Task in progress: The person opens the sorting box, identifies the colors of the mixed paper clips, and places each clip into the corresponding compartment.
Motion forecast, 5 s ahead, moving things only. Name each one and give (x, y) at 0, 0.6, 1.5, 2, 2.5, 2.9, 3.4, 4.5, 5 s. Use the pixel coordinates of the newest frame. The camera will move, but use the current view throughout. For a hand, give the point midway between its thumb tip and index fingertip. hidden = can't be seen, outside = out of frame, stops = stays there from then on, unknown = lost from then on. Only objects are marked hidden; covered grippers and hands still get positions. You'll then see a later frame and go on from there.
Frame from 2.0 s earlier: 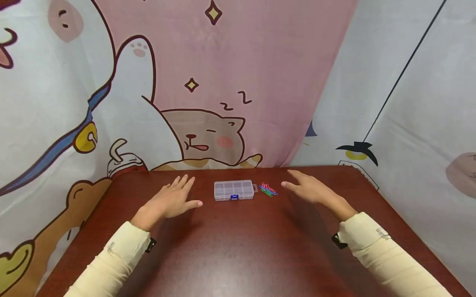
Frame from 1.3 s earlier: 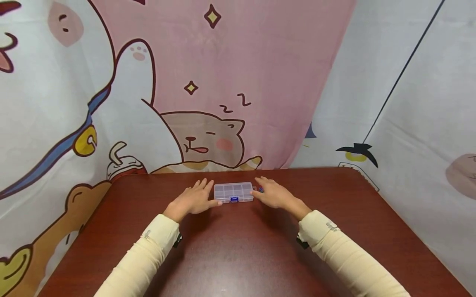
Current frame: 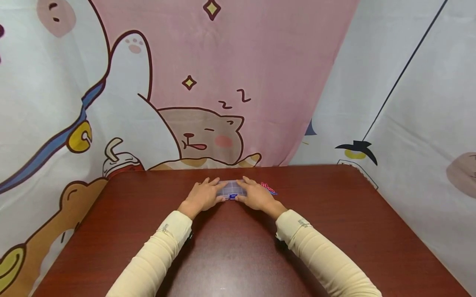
right hand: (241, 190) (241, 191) (241, 191) (240, 192) (241, 196) (241, 196) (242, 196) (241, 201) (242, 202)

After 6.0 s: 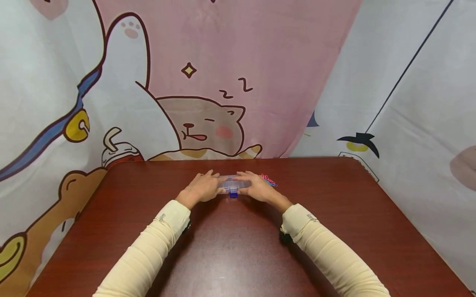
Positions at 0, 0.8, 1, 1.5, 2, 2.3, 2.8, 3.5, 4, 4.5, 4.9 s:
right hand: (240, 186) (242, 185) (243, 186) (244, 185) (244, 179) (244, 175) (245, 168) (253, 154) (262, 151) (274, 157) (280, 164)

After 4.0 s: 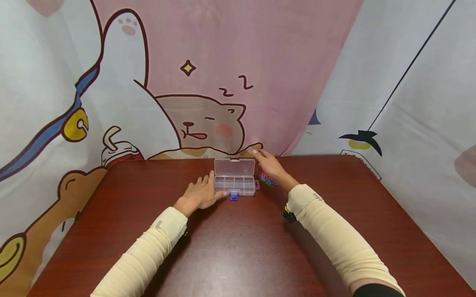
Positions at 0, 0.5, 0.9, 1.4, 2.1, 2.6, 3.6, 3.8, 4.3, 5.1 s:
right hand: (263, 150) (275, 156) (281, 163) (281, 165) (280, 169) (278, 176) (287, 171) (291, 176) (286, 181) (281, 185)

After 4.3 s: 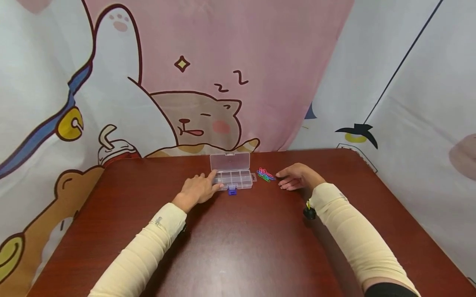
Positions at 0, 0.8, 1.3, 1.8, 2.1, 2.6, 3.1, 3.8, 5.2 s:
blue paper clip: (271, 178) (272, 179) (273, 179) (272, 172) (268, 169) (254, 175) (247, 178) (247, 184) (247, 184)
right hand: (283, 176) (279, 180) (279, 181) (280, 174) (276, 171) (260, 178) (254, 179) (259, 174) (278, 174)

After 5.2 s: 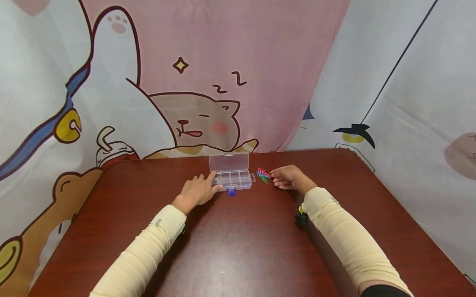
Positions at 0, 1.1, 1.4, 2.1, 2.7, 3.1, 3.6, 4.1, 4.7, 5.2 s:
red paper clip: (267, 175) (268, 176) (269, 174) (267, 166) (250, 170) (245, 173) stops
right hand: (277, 174) (276, 180) (277, 177) (275, 170) (258, 173) (252, 174) (256, 168) (275, 166) (272, 175) (270, 176)

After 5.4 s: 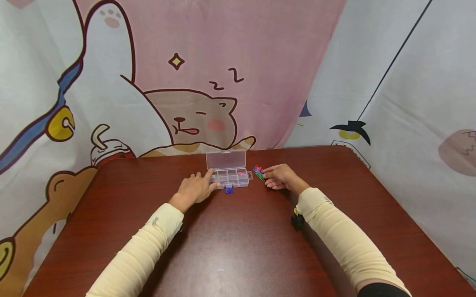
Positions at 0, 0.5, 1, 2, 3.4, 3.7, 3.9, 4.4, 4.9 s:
green paper clip: (262, 176) (262, 177) (262, 177) (248, 178) (242, 182) stops
right hand: (268, 174) (270, 177) (270, 177) (254, 176) (248, 179) (248, 179) (249, 178) (258, 169) (268, 171)

